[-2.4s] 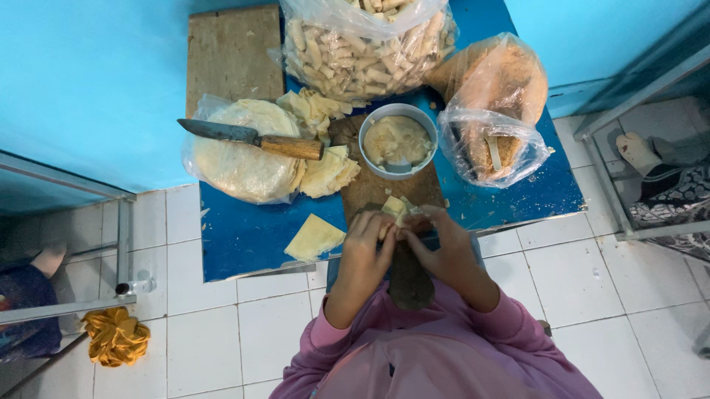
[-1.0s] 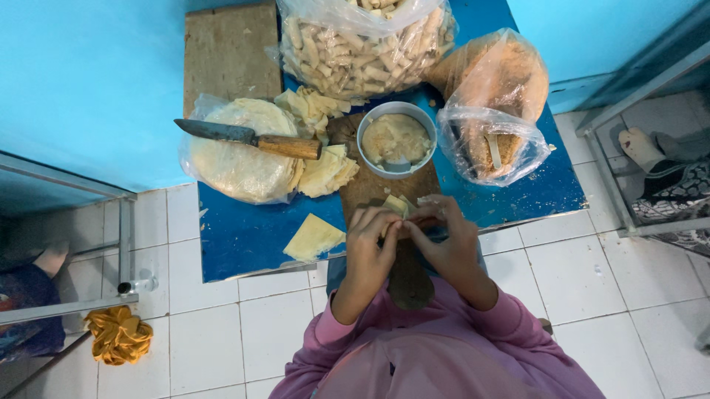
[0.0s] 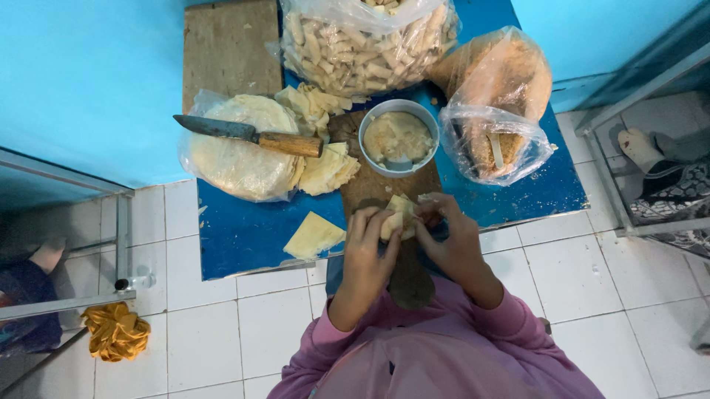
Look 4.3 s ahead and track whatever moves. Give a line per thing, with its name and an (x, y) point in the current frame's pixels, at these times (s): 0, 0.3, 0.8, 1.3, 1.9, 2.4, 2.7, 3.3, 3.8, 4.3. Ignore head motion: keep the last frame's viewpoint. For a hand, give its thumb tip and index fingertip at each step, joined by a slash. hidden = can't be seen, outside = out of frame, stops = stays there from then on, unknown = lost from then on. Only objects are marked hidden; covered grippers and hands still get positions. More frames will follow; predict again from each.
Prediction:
right hand: (415, 221)/(425, 198) (413, 227)/(421, 211) (416, 242)/(413, 217) (418, 236)/(409, 220) (417, 223)/(410, 208) (414, 236)/(404, 212) (412, 224)/(402, 200) (406, 221)/(399, 192) (413, 227)/(405, 202) (409, 217)/(393, 187)

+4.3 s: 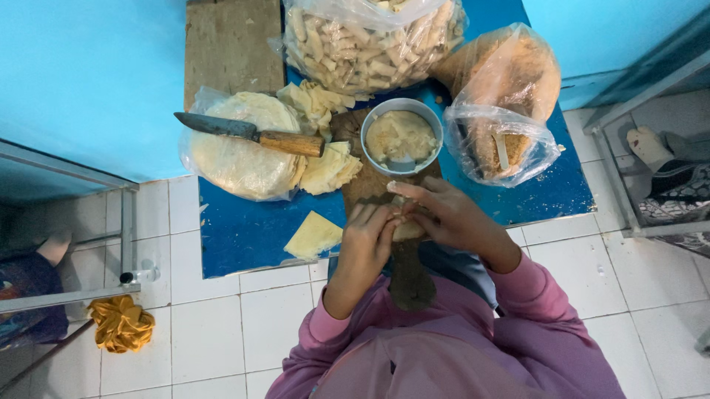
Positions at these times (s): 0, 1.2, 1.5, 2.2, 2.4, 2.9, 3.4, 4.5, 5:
light blue bowl of paste: (402, 136) (402, 136) (402, 136) (402, 136) (402, 136) (402, 136) (402, 136) (402, 139) (402, 151)
pale yellow pastry wrapper: (397, 206) (393, 206) (389, 202) (410, 215) (408, 227) (406, 228) hidden hidden hidden
left hand: (396, 222)/(398, 215) (387, 213)/(390, 203) (391, 214)/(377, 183) (415, 229)/(392, 187) (422, 238)/(394, 186) (408, 243)/(384, 189) (387, 222)/(378, 202) (381, 188)/(379, 167) (391, 186)/(394, 184)
right hand: (411, 217)/(395, 186) (405, 209)/(393, 186) (400, 208)/(389, 178) (421, 221)/(434, 179) (421, 233)/(419, 188) (409, 248)/(402, 189) (423, 163)/(427, 101) (436, 173)/(431, 130) (463, 182)/(465, 158)

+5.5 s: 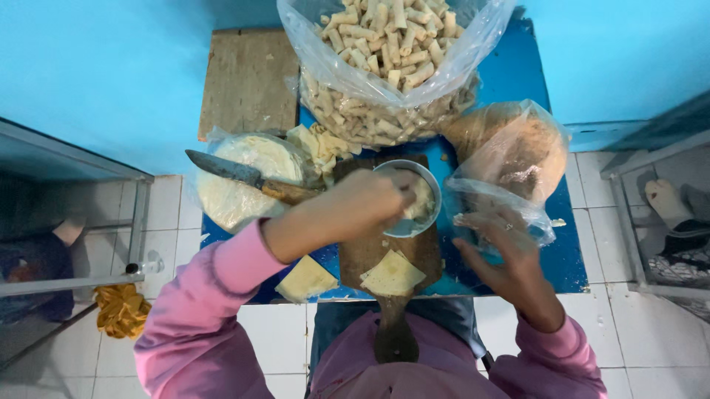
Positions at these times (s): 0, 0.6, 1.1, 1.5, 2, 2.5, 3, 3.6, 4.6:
light blue bowl of paste: (404, 198) (393, 192) (508, 265) (506, 266) (512, 267) (512, 267) (512, 267) (512, 267) (516, 260)
left hand: (404, 218)/(400, 204) (399, 109)/(415, 70) (384, 281)/(375, 252) (389, 260)/(384, 253) (380, 247)/(378, 243) (386, 258)/(387, 246) (376, 272)/(376, 260) stops
right hand: (456, 242)/(462, 221) (389, 232)/(396, 160) (478, 287)/(534, 233) (475, 292)/(535, 239) (499, 314)/(509, 273) (514, 301)/(508, 280) (420, 321)/(421, 278) (395, 283)/(395, 250) (485, 279)/(563, 224)

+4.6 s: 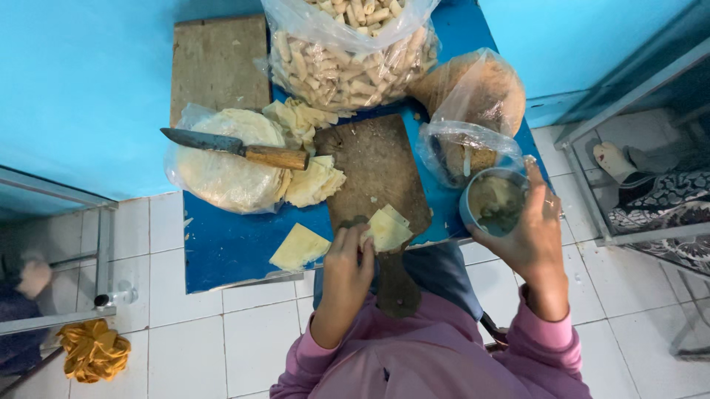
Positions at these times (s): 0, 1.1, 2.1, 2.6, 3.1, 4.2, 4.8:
light blue bowl of paste: (496, 202) (377, 129) stops
small spoon: (467, 160) (478, 164) (490, 157) (497, 153) (477, 179) (454, 196) (478, 160)
right hand: (470, 231)/(532, 162) (465, 173)/(484, 158) (483, 144)/(496, 109) (512, 152)/(524, 145) (524, 178)/(539, 174) (497, 207)/(511, 197) (405, 245)/(415, 209)

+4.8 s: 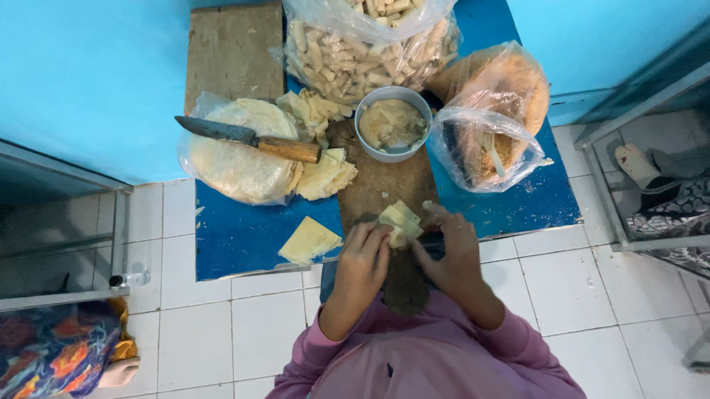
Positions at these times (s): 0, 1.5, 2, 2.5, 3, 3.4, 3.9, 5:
pale yellow pastry wrapper: (399, 224) (394, 218) (394, 218) (391, 216) (391, 215) (389, 212) (391, 199) hidden
left hand: (386, 241)/(389, 228) (389, 241)/(389, 235) (388, 234)/(388, 229) (387, 234)/(389, 226) (387, 224)/(386, 221) (386, 222)/(386, 216) (379, 211)/(376, 188) (387, 224)/(379, 218)
right hand: (415, 242)/(428, 206) (406, 242)/(406, 215) (403, 230)/(399, 213) (404, 228)/(392, 201) (402, 228)/(392, 207) (405, 221)/(390, 193) (399, 206)/(396, 175) (407, 157)/(414, 132)

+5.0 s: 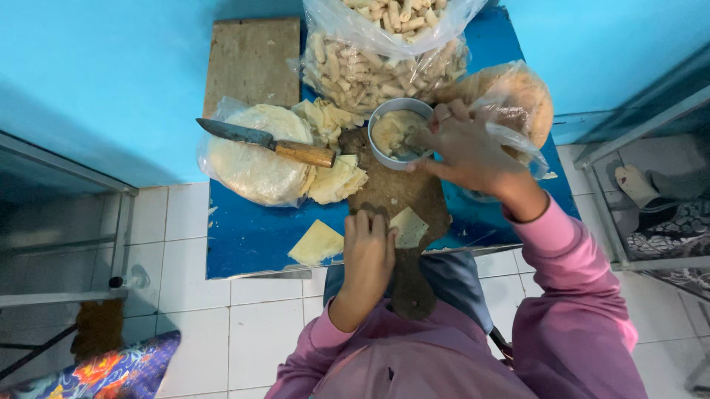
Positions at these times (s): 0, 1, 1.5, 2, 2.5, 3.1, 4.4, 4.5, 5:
right hand: (415, 166)/(422, 144) (416, 242)/(411, 211) (411, 250)/(408, 216) (407, 230)/(395, 201) (416, 230)/(403, 208) (414, 234)/(406, 214) (419, 226)/(425, 197) (421, 223)/(429, 192) (451, 217)/(468, 191)

